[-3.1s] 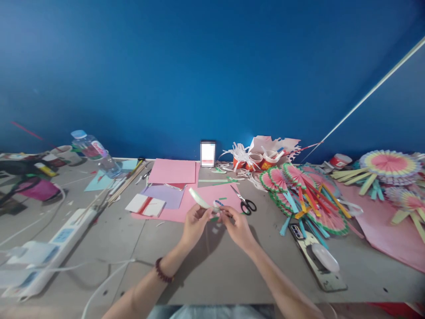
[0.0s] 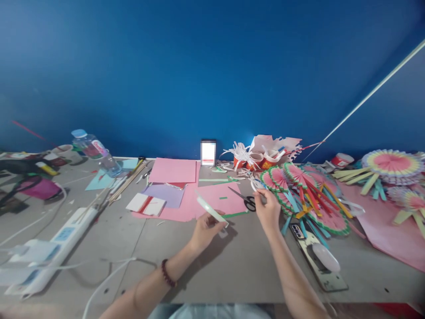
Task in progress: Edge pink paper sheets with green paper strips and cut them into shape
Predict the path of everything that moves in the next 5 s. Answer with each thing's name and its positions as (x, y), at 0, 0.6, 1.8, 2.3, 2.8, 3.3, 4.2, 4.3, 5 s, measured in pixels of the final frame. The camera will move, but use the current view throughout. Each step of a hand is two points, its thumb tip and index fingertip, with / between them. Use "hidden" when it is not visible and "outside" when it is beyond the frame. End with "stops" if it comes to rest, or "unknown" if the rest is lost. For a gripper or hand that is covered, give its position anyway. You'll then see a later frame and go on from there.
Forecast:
long light green paper strip: (212, 211) (215, 211) (228, 221) (229, 219) (231, 221) (233, 214) (227, 209) (227, 209) (225, 206)
thin roll of double-sided tape: (257, 187) (262, 199) stops
left hand: (227, 222)/(223, 215) (227, 230)/(226, 213) (232, 243)/(236, 234) (230, 243)/(234, 235) (230, 245)/(237, 240) (228, 232)/(228, 224) (222, 216)/(221, 218) (221, 217)/(221, 218) (219, 220)/(219, 222)
right hand: (257, 194)/(255, 192) (240, 200)/(236, 198) (227, 208)/(228, 218) (225, 209)/(228, 214) (230, 205)/(229, 205) (243, 197)/(243, 199) (229, 207)/(231, 198) (230, 206)/(232, 198) (228, 208)/(230, 201)

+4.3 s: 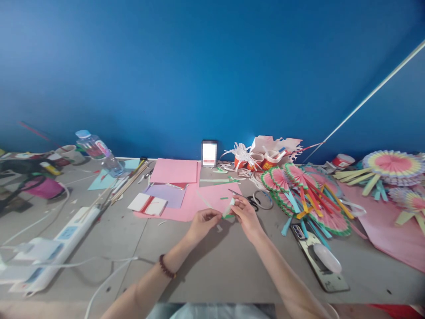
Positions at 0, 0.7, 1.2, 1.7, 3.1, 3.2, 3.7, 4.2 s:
long light green paper strip: (228, 209) (226, 206) (219, 214) (220, 214) (222, 215) (222, 215) (230, 216) (227, 213)
white tape backing strip: hidden hidden hidden hidden hidden hidden (238, 204) (263, 196)
left hand: (222, 217)/(222, 218) (221, 220)/(220, 222) (216, 214)/(220, 217) (219, 216)/(223, 217) (219, 217)/(223, 219) (219, 217)/(223, 219) (222, 222)/(222, 228) (209, 222)/(209, 226)
right hand: (231, 206)/(234, 198) (229, 208)/(232, 201) (224, 214)/(219, 215) (224, 215)/(220, 214) (226, 215)/(222, 216) (226, 214)/(223, 215) (244, 198)/(244, 202) (276, 191)/(277, 193)

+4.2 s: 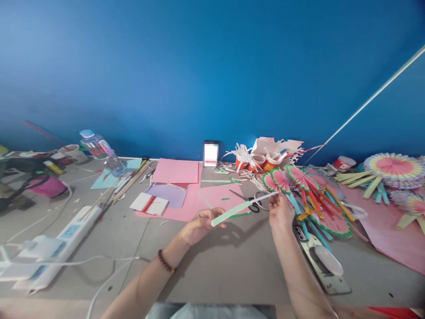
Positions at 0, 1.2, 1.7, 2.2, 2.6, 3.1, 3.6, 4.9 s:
long light green paper strip: (229, 214) (216, 212) (217, 213) (218, 213) (217, 212) (219, 212) (236, 213) (221, 213)
white tape backing strip: (264, 197) (241, 152) hidden hidden hidden hidden hidden hidden
left hand: (212, 222)/(211, 226) (207, 215)/(209, 220) (208, 216)/(209, 220) (209, 217)/(211, 220) (208, 214)/(210, 218) (210, 215)/(210, 219) (206, 214)/(215, 210) (203, 242)/(211, 228)
right hand: (278, 192)/(278, 194) (245, 157)/(242, 158) (233, 156)/(234, 157) (233, 151)/(238, 156) (237, 146)/(238, 151) (223, 214)/(219, 208) (232, 200)/(231, 203) (207, 205)/(209, 208)

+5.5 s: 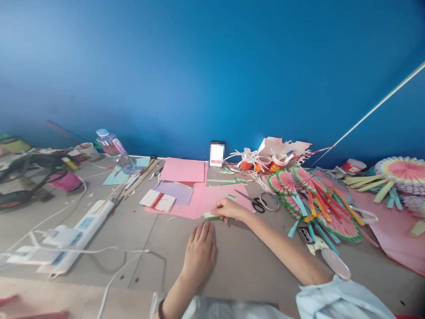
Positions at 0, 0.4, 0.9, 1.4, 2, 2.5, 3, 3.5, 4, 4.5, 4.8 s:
left hand: (209, 241)/(215, 224) (207, 243)/(214, 226) (207, 242)/(214, 227) (207, 242)/(214, 227) (207, 242)/(214, 227) (207, 242)/(213, 225) (208, 241)/(213, 226) (208, 240)/(212, 224) (207, 235)/(213, 223) (209, 232)/(212, 218) (209, 232)/(213, 219)
right hand: (210, 214)/(217, 215) (209, 217)/(216, 218) (209, 215)/(214, 216) (210, 215)/(213, 217) (209, 216)/(214, 218) (210, 216)/(213, 219) (210, 217)/(214, 219) (215, 221)/(216, 220) (220, 217)/(218, 215) (225, 216)/(227, 215) (227, 215)/(227, 214)

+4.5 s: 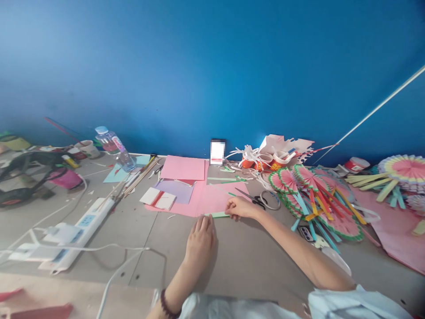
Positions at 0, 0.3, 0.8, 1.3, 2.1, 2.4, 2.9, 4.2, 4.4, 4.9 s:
right hand: (225, 214)/(227, 213) (227, 213)/(227, 212) (228, 213)/(228, 213) (229, 213)/(228, 213) (227, 212)/(228, 213) (227, 212)/(227, 212) (231, 211)/(230, 210) (238, 214)/(231, 209) (227, 228)/(218, 217) (243, 227)/(235, 214)

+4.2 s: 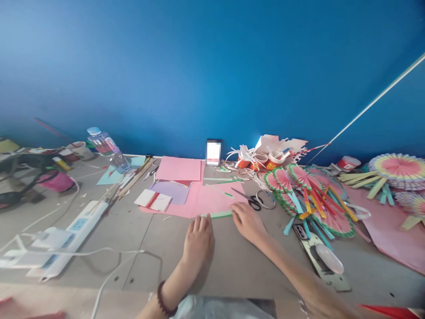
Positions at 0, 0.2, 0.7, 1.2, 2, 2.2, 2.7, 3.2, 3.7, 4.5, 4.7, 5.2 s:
short light green paper strip: hidden hidden hidden hidden (223, 171) (223, 171) (227, 171) (225, 202) (232, 207) hidden hidden hidden
left hand: (207, 230)/(211, 215) (206, 229)/(210, 215) (205, 231)/(208, 215) (200, 228)/(203, 217) (212, 206)/(217, 201) (213, 208)/(217, 203) (215, 206)/(219, 200) (221, 204)/(221, 203) (229, 214)/(228, 220) (226, 220)/(232, 218) (225, 221)/(229, 221) (226, 221)/(226, 224)
right hand: (234, 214)/(228, 209) (223, 229)/(215, 217) (240, 227)/(231, 215) (254, 216)/(251, 211) (232, 175)/(229, 174) (232, 172)/(231, 172) (233, 173)/(231, 174) (233, 201)/(234, 203) (235, 205)/(233, 206) (246, 197)/(247, 199) (247, 196)/(248, 198) (245, 195)/(244, 194)

